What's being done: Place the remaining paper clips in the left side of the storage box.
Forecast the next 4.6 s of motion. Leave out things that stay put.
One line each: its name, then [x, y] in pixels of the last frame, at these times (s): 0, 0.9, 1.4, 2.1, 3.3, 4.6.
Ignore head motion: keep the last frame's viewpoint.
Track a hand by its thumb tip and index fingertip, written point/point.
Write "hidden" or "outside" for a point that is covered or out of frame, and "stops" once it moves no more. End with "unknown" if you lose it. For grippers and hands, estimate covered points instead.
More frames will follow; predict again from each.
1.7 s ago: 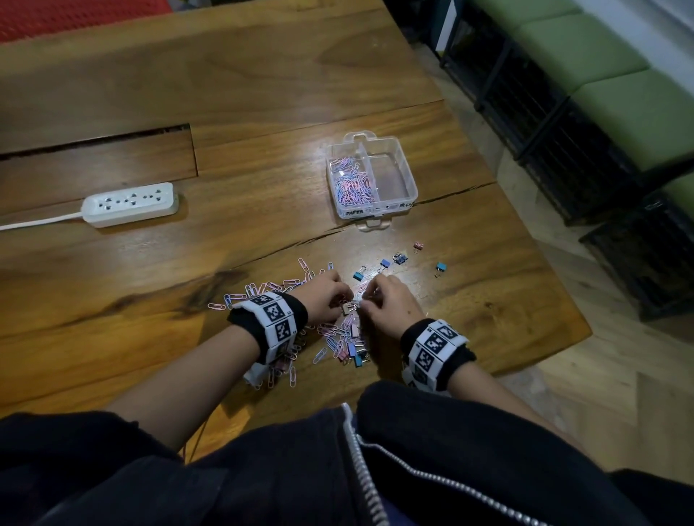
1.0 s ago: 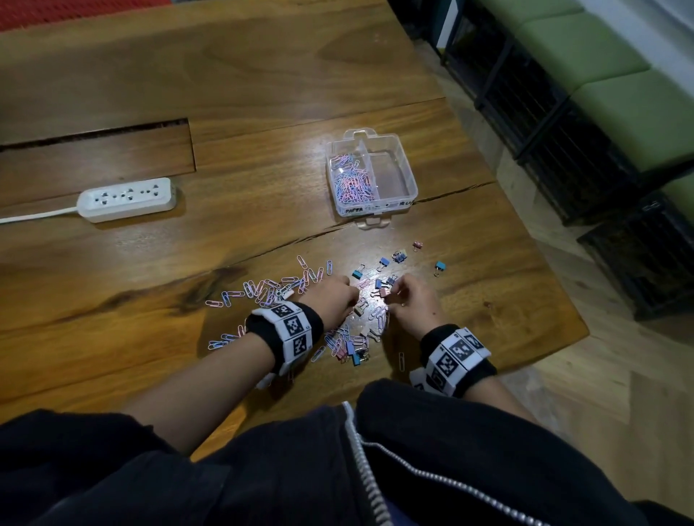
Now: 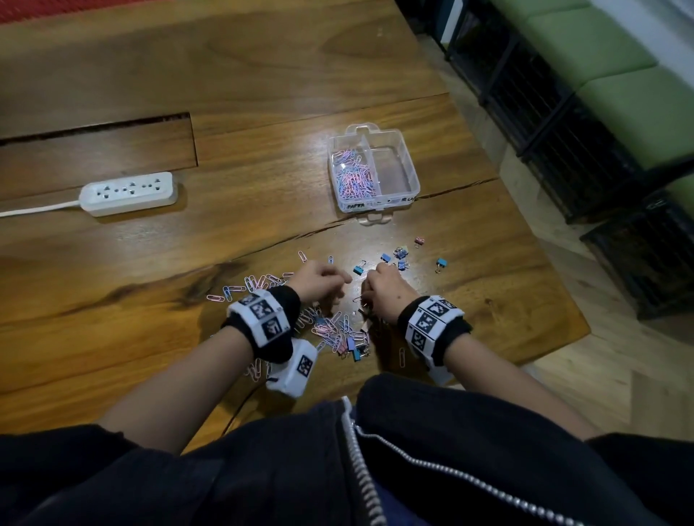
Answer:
left hand: [342, 281]/[350, 285] [364, 288]/[356, 289] [362, 313]/[358, 307] [401, 309]/[394, 292] [385, 331]/[378, 337] [364, 340]/[371, 329]
right hand: [362, 292]/[365, 286] [382, 314]/[393, 304] [380, 319]/[383, 311] [419, 308]/[422, 307] [401, 349]/[400, 350] [352, 358]/[380, 334]

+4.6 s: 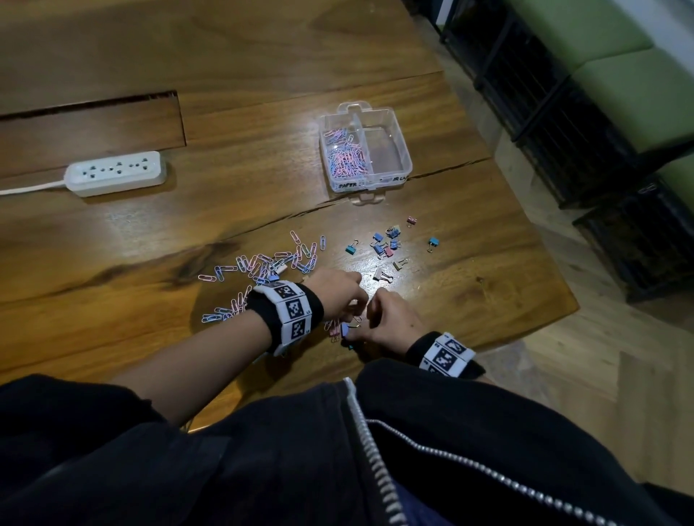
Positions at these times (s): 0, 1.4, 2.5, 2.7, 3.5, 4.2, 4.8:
bunch of striped paper clips: hidden [289, 293] [302, 280] [296, 275] [285, 276] [276, 277] [291, 271]
left hand: [357, 317]/[363, 308] [306, 271]/[307, 282] [321, 267]/[314, 272] [301, 257]/[296, 265] [322, 333]/[299, 314] [283, 255]/[284, 268] [322, 287]/[315, 274]
right hand: [344, 335]/[372, 312] [322, 305]/[328, 286] [367, 258]/[360, 264] [351, 262]/[367, 268] [346, 288]/[343, 271] [312, 297]/[316, 272] [341, 255]/[343, 257]

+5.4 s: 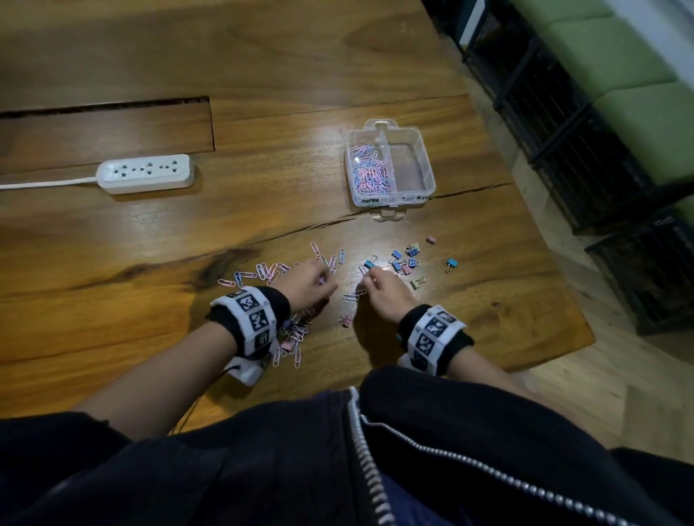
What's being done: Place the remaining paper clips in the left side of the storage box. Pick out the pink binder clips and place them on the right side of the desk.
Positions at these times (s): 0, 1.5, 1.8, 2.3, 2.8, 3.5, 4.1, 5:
bunch of striped paper clips: [322, 279] [309, 267] [291, 254] [287, 263] hidden hidden [343, 178] hidden
small bunch of striped paper clips: hidden hidden hidden [364, 262] [376, 247] [396, 224] [390, 169] hidden
left hand: [337, 277]/[331, 284] [318, 246]/[316, 258] [301, 245]/[297, 248] [303, 240]/[300, 257] [325, 265]/[296, 268] [325, 273]/[309, 283] [352, 170]/[357, 169] [307, 268]/[317, 254]
right hand: [362, 277]/[360, 284] [358, 267]/[371, 267] [358, 272]/[363, 275] [348, 238]/[349, 252] [327, 268]/[338, 265] [375, 227]/[376, 225] [390, 152]/[381, 165] [382, 261]/[371, 255]

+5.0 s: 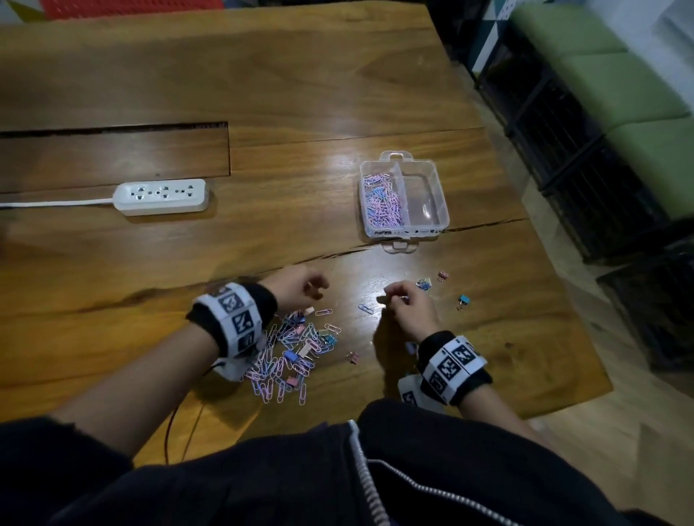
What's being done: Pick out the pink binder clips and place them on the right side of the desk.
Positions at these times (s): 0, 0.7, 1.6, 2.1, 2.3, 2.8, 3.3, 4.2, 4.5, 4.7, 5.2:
bunch of striped paper clips: hidden hidden [300, 321] [294, 323] [291, 323] [284, 325] hidden hidden hidden hidden [281, 333]
cream binder clip: [305, 350] [305, 350] [305, 350] [305, 350] [305, 350] [305, 350] [322, 358] [331, 351] [334, 348] [336, 347] [339, 351]
teal binder clip: [329, 341] hidden hidden hidden [358, 320] stops
left hand: [317, 301]/[328, 286] [336, 325]/[341, 318] [308, 331]/[317, 325] [326, 343]/[323, 330] [324, 337]/[318, 323] [302, 305]/[301, 320] [322, 362]/[316, 347] [318, 366]/[310, 341] [321, 351]/[311, 341] [317, 332]/[310, 341] [304, 309]/[296, 324]
right hand: [393, 296]/[382, 289] [377, 318]/[367, 310] [356, 317]/[361, 310] [327, 348]/[332, 339] [331, 347]/[335, 340] [357, 332]/[351, 315] [329, 350]/[338, 343] [333, 365]/[323, 347] [342, 349]/[335, 341] [360, 328]/[350, 331] [369, 314]/[375, 313]

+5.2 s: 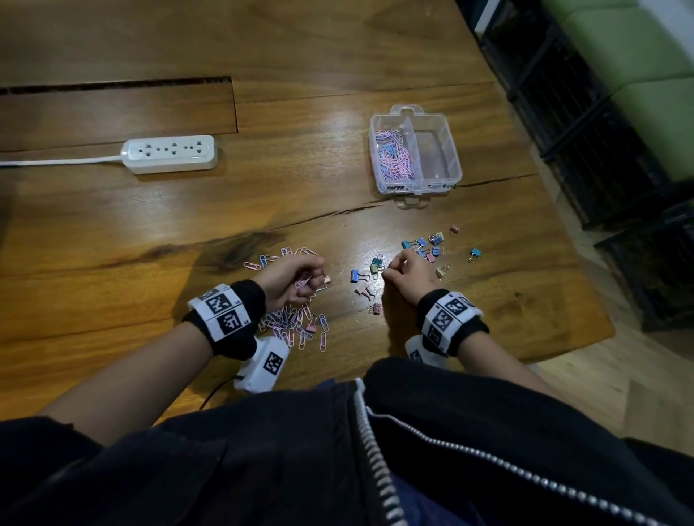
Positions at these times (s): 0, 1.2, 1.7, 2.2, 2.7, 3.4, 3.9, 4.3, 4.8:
bunch of striped paper clips: [303, 282] hidden [313, 289] hidden hidden hidden [271, 299] stops
left hand: [323, 260]/[317, 272] [347, 298]/[339, 303] [328, 283]/[325, 281] [328, 301]/[327, 297] [299, 346]/[275, 294] [296, 285]/[290, 294] [284, 278]/[291, 286] [291, 345]/[267, 311] [295, 312]/[288, 302]
right hand: [384, 267]/[391, 265] [405, 262]/[402, 266] [399, 277]/[393, 276] [329, 329]/[325, 320] [314, 359]/[308, 321] [331, 320]/[330, 306] [344, 289]/[332, 287] [345, 303]/[330, 303] [304, 319]/[324, 291]

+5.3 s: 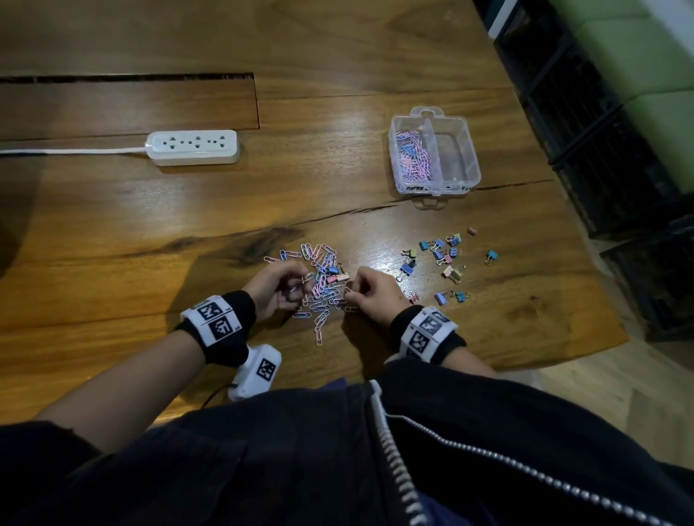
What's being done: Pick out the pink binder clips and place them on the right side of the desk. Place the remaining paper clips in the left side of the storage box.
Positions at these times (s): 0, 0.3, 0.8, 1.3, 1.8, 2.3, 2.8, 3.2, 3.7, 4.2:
bunch of striped paper clips: [295, 286] [297, 297] [295, 291] [294, 285] [292, 279] [302, 276] [311, 267] [317, 260] [325, 252] [405, 143]
small bunch of striped paper clips: hidden [377, 289] hidden hidden hidden [342, 302] [342, 292] [371, 266] [436, 162] [427, 152]
left hand: [310, 271]/[296, 279] [308, 294]/[308, 281] [334, 343]/[322, 303] [329, 293]/[319, 282] [309, 269]/[299, 270] [330, 256]/[319, 274] [308, 297]/[284, 293] [318, 301]/[301, 295] [337, 237]/[337, 247] [417, 133]/[422, 128]
right hand: [347, 291]/[354, 291] [373, 284]/[361, 278] [346, 317]/[351, 303] [350, 294]/[350, 298] [343, 353]/[347, 310] [331, 319]/[344, 282] [342, 293]/[341, 287] [363, 266]/[367, 274] [427, 170]/[428, 162] [430, 145]/[420, 145]

